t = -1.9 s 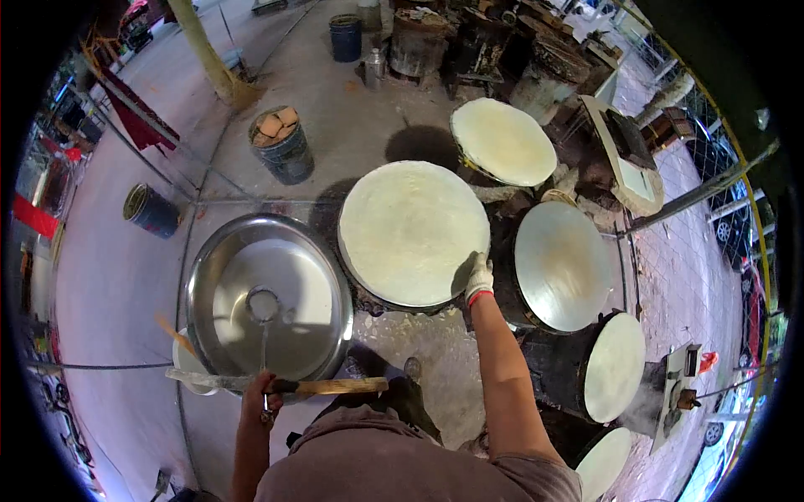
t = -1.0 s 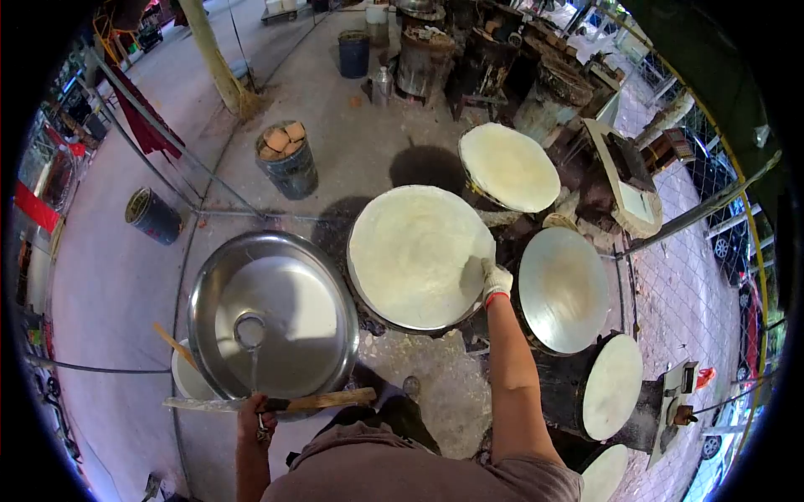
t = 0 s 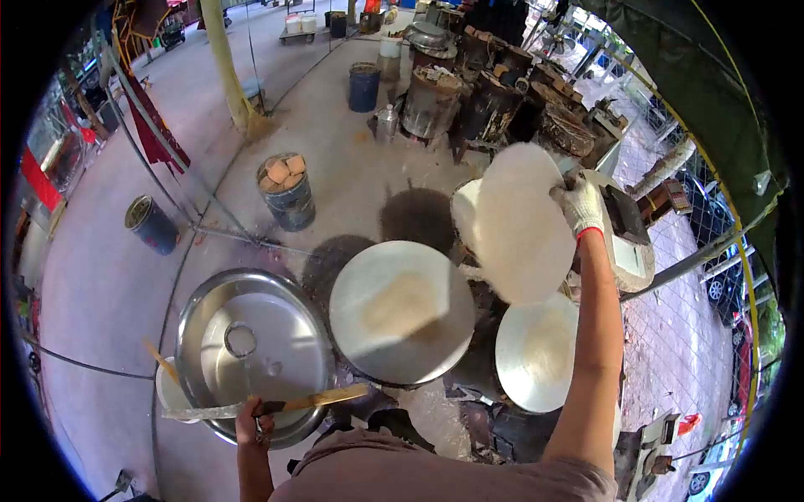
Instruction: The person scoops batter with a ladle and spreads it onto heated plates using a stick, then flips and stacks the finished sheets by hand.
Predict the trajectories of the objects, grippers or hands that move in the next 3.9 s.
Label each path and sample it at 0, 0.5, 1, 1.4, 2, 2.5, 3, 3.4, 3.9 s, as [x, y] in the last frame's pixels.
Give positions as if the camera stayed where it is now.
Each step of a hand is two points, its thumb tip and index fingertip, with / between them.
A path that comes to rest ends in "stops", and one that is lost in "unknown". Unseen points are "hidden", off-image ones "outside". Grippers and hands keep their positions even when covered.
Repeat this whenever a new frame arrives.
long-handled metal ladle: [246, 374] [284, 352] [285, 352] [229, 382] [204, 397] [228, 371] [210, 367] [135, 343] [150, 417]
flat wooden spreading stick: [270, 407] [305, 391] [297, 393] [235, 419] [290, 392] [280, 382] [252, 394] [210, 393] [289, 423]
thin round pale cooked sheet: [525, 223] [501, 225] stops
left hand: [254, 398]/[259, 402] [287, 381]/[292, 387] [291, 385]/[294, 389] [239, 415]/[243, 421] [214, 422]/[215, 425] [231, 405]/[228, 403] [217, 397]/[214, 401] [150, 407]/[147, 400] [180, 473]/[178, 470]
right hand: [555, 193]/[559, 190] [499, 242]/[496, 240] [363, 347]/[351, 329] [248, 435]/[245, 416] [290, 402]/[297, 393] [283, 384]/[296, 384] [252, 390]/[254, 397] [218, 415]/[217, 411] [306, 447]/[300, 429]

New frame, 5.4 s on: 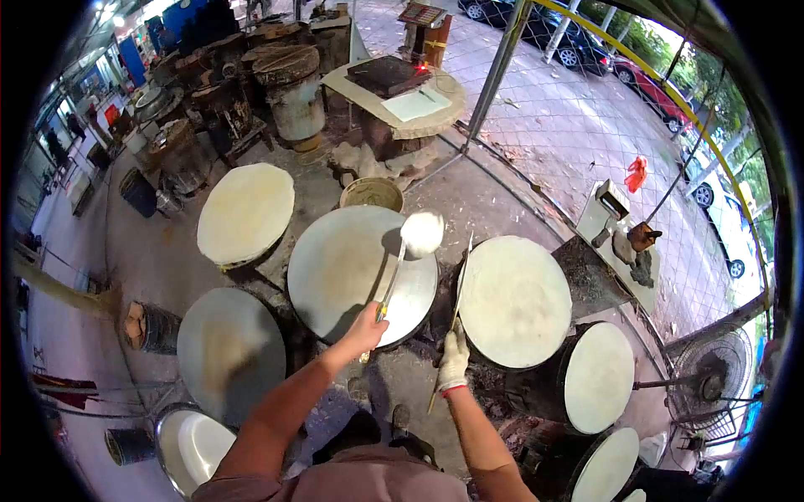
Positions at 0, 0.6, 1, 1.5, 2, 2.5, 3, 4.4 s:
long-handled metal ladle: [396, 274] [340, 237] [318, 235] [297, 243] [271, 276] [259, 268] [254, 305] [324, 370]
flat wooden spreading stick: [454, 320] [413, 307] [390, 301] [366, 271] [388, 270] [356, 279] [380, 270] [392, 315]
left hand: [388, 323]/[384, 310] [323, 282]/[319, 273] [294, 279]/[295, 263] [258, 291]/[268, 265] [240, 326]/[244, 305] [265, 322]/[269, 325] [276, 347]/[277, 353] [331, 428]/[323, 417]
right hand: [447, 333]/[451, 321] [407, 320]/[414, 311] [393, 306]/[396, 299] [370, 285]/[372, 280] [387, 283]/[388, 279] [371, 287]/[370, 285] [386, 270]/[381, 268] [412, 319]/[406, 318]

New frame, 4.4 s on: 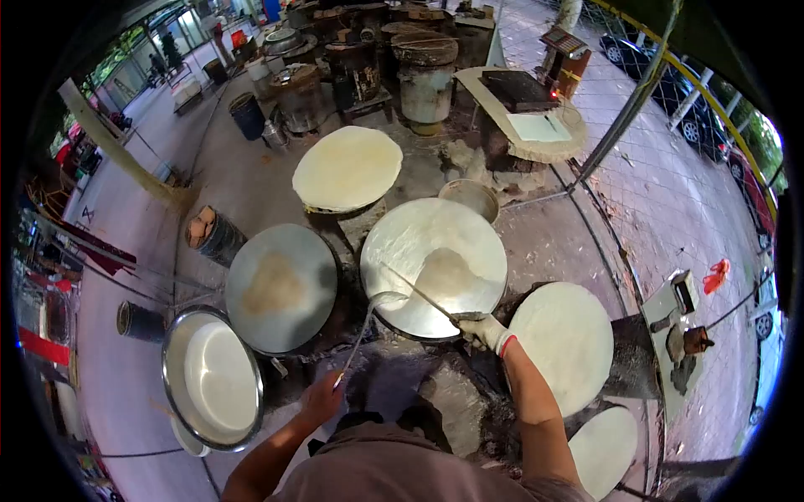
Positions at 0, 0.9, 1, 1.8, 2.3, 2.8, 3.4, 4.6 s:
long-handled metal ladle: [362, 334] [189, 305] [176, 312] [254, 360] [315, 379] [317, 368] [347, 371] [382, 330]
flat wooden spreading stick: [446, 312] [375, 335] [377, 344] [427, 360] [458, 361] [481, 348] [479, 312] [439, 337]
left hand: [340, 387]/[339, 375] [191, 354]/[197, 350] [180, 357]/[185, 351] [256, 408]/[264, 405] [323, 438]/[326, 427] [307, 416]/[311, 409] [332, 407]/[336, 406] [377, 366]/[366, 379]
right hand: [462, 324]/[458, 321] [361, 342]/[367, 342] [362, 345]/[369, 346] [430, 384]/[438, 378] [460, 389]/[467, 383] [473, 356]/[476, 346] [476, 324]/[479, 321] [440, 350]/[445, 340]

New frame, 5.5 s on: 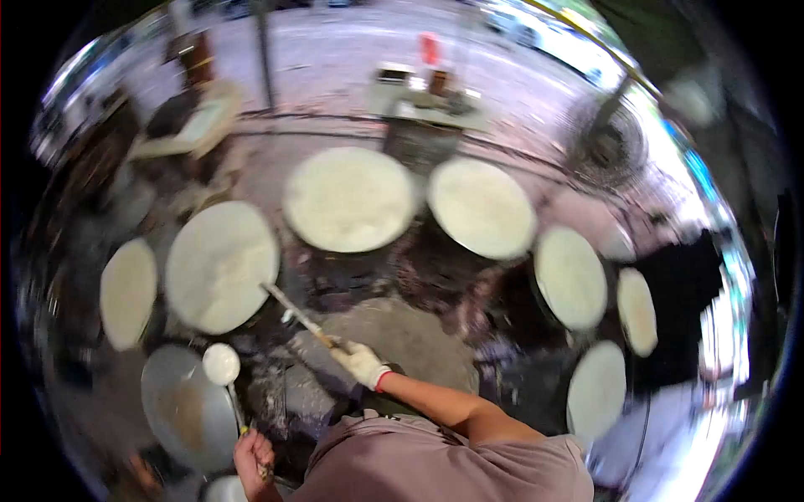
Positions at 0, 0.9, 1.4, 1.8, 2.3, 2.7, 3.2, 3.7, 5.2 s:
long-handled metal ladle: [234, 399] [376, 382] [320, 467] [238, 490] [183, 479] [164, 408] [154, 410] [152, 430] [167, 483]
flat wooden spreading stick: [322, 336] [453, 355] [377, 366] [281, 414] [229, 398] [218, 396] [196, 398] [206, 414] [166, 409]
left hand: [250, 430]/[249, 441] [370, 417]/[363, 424] [351, 481]/[351, 490] outside [214, 500]/[214, 500] [198, 438]/[196, 439] [181, 445]/[175, 440] [183, 464]/[168, 455] outside
right hand: [333, 353]/[335, 345] [461, 382]/[458, 372] [400, 380]/[391, 370] [302, 427]/[295, 416] [242, 408]/[235, 397] [226, 410]/[222, 398] [205, 408]/[204, 400] [205, 416]/[206, 406] [171, 409]/[171, 407]

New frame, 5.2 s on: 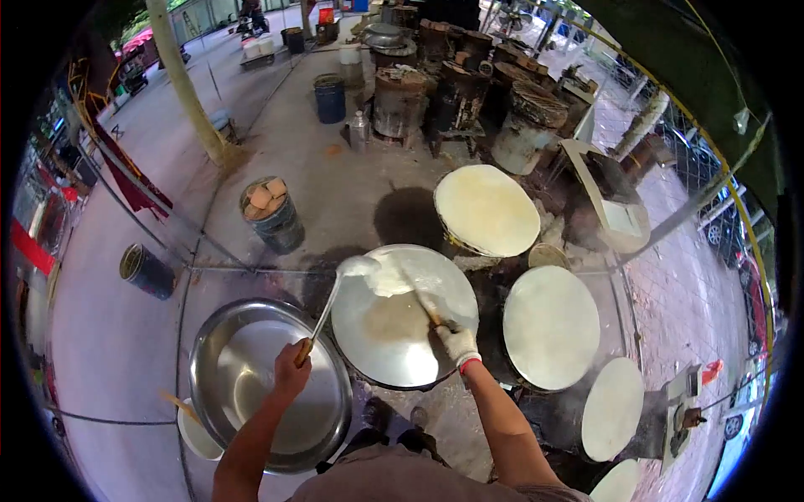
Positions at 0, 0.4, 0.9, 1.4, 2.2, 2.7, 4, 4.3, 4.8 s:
long-handled metal ladle: [328, 306] [292, 319] [269, 385] [273, 412] [298, 433] [272, 433] [265, 458] [320, 463] [373, 462]
flat wooden spreading stick: [433, 316] [433, 305] [414, 330] [442, 354] [450, 343] [450, 397] [391, 422] [416, 417] [480, 385]
left hand: [307, 358]/[308, 340] [310, 372]/[306, 363] [302, 428]/[298, 417] [309, 448]/[303, 438] [331, 467]/[325, 456] [293, 471]/[292, 461] [277, 494]/[278, 485] [325, 495]/[332, 488] [381, 496]/[386, 489]
right hand: [439, 326]/[436, 321] [441, 314]/[439, 312] [433, 337]/[430, 335] [460, 354]/[452, 350] [462, 344]/[458, 345] [454, 409]/[451, 410] [390, 435]/[389, 435] [422, 435]/[422, 429] [482, 397]/[485, 392]

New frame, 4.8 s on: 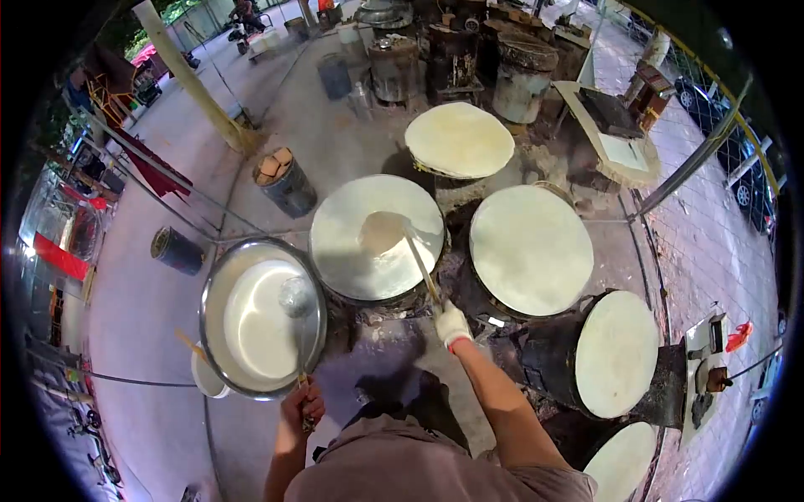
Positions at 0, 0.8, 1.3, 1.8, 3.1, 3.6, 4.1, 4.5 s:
long-handled metal ladle: [298, 344] [281, 334] [275, 325] [279, 319] [333, 296] [298, 286] [384, 395] outside
flat wooden spreading stick: [435, 295] [430, 286] [407, 309] [399, 278] [424, 296] [412, 318] [410, 419] outside
left hand: [302, 384]/[309, 380] [277, 373]/[285, 369] [266, 362]/[277, 359] [269, 356]/[279, 352] [344, 326]/[340, 332] [296, 336]/[299, 338] [366, 409]/[356, 417] outside
right hand: [436, 307]/[443, 305] [418, 293]/[425, 284] [404, 328]/[411, 317] [400, 288]/[407, 281] [431, 304]/[431, 302] [409, 321]/[406, 323] [409, 444]/[418, 432] outside

